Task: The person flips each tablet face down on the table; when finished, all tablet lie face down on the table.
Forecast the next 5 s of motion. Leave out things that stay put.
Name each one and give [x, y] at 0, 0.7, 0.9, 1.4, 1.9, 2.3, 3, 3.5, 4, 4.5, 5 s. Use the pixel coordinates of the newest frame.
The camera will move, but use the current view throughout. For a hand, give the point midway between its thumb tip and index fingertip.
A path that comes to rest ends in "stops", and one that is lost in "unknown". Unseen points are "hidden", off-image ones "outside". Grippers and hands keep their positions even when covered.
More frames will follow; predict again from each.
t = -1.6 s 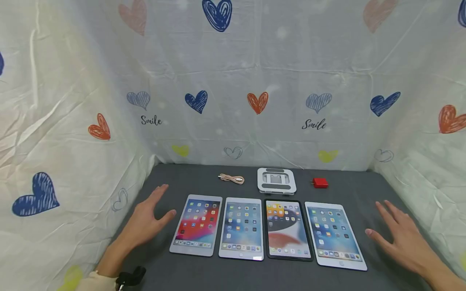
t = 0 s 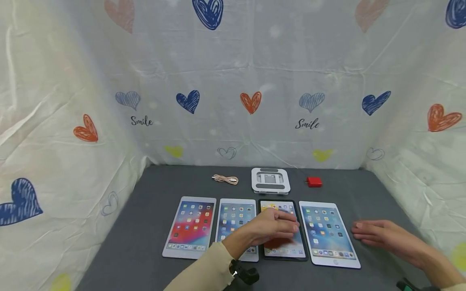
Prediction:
gold tablet with white bezel and blue wallpaper: [328, 234] [328, 234] [330, 234] [339, 232] [353, 229] [346, 225] [329, 222] [312, 224] [322, 229] [332, 230] [335, 229]
left hand: [295, 225] [308, 224] [309, 224] [318, 225] [325, 228] [326, 213] [321, 198] [298, 204] [301, 215] [312, 216] [315, 219]
right hand: [356, 228] [354, 226] [354, 225] [360, 221] [368, 214] [359, 205] [328, 200] [325, 208] [341, 218] [352, 219] [357, 221]

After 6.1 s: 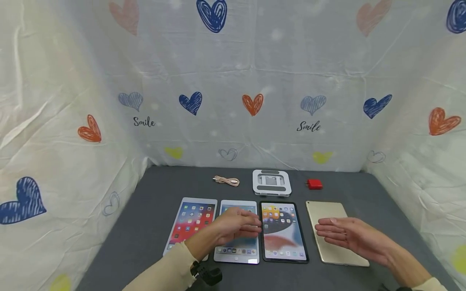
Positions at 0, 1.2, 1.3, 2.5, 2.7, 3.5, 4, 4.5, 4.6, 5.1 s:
gray tablet with black bezel: [283, 231] [283, 231] [285, 231] [313, 228] [309, 227] [289, 225] [280, 229] [283, 232] [285, 232] [290, 231]
left hand: [259, 221] [263, 223] [264, 222] [297, 213] [301, 202] [279, 198] [260, 205] [259, 214] [261, 215] [265, 215]
right hand: [322, 221] [310, 225] [311, 225] [328, 214] [323, 210] [296, 209] [297, 221] [304, 223] [306, 223] [311, 222]

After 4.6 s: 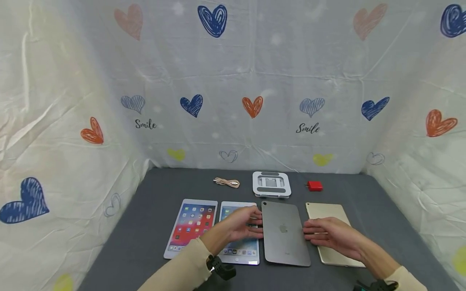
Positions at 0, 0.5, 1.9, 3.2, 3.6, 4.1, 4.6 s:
gold tablet with white bezel and blue wallpaper: [237, 232] [237, 232] [237, 232] [260, 229] [267, 231] [260, 228] [251, 225]
left hand: [261, 216] [265, 216] [212, 226] [233, 225] [242, 219] [254, 204] [243, 199]
right hand: [306, 224] [311, 223] [271, 228] [281, 221] [286, 217] [274, 208] [259, 205]

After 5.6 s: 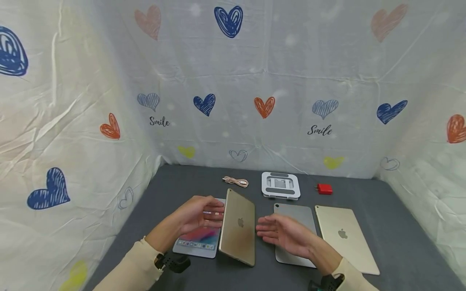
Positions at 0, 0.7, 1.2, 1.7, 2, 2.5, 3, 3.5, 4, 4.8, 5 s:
gold tablet with white bezel and blue wallpaper: [239, 227] [247, 230] stops
gold tablet with white bezel and red wallpaper: [200, 226] [200, 226] [200, 226] [200, 226] [200, 226] [200, 226] [201, 225] [210, 227] [228, 227] [217, 221] [212, 219]
left hand: [219, 204] [228, 214] [232, 217] [205, 213] [182, 212] [174, 210] [179, 212] [189, 215] [211, 209] [213, 193] [207, 191]
right hand: [261, 221] [268, 225] [270, 224] [257, 217] [241, 217] [226, 216] [225, 215] [228, 212] [243, 206] [226, 198] [220, 198]

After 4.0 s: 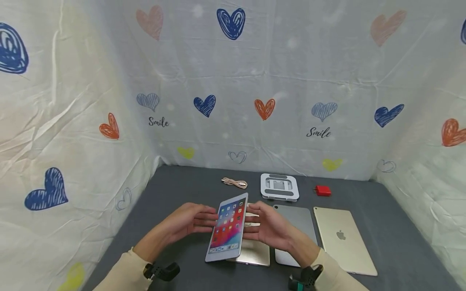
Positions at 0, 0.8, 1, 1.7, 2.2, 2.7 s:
gold tablet with white bezel and red wallpaper: [228, 228] [218, 222] [213, 220] [199, 221] [200, 226] hidden
left hand: [211, 211] [213, 194] [208, 192] [187, 194] [183, 207] unknown
right hand: [243, 207] [226, 199] [220, 199] [218, 218] [223, 218] unknown

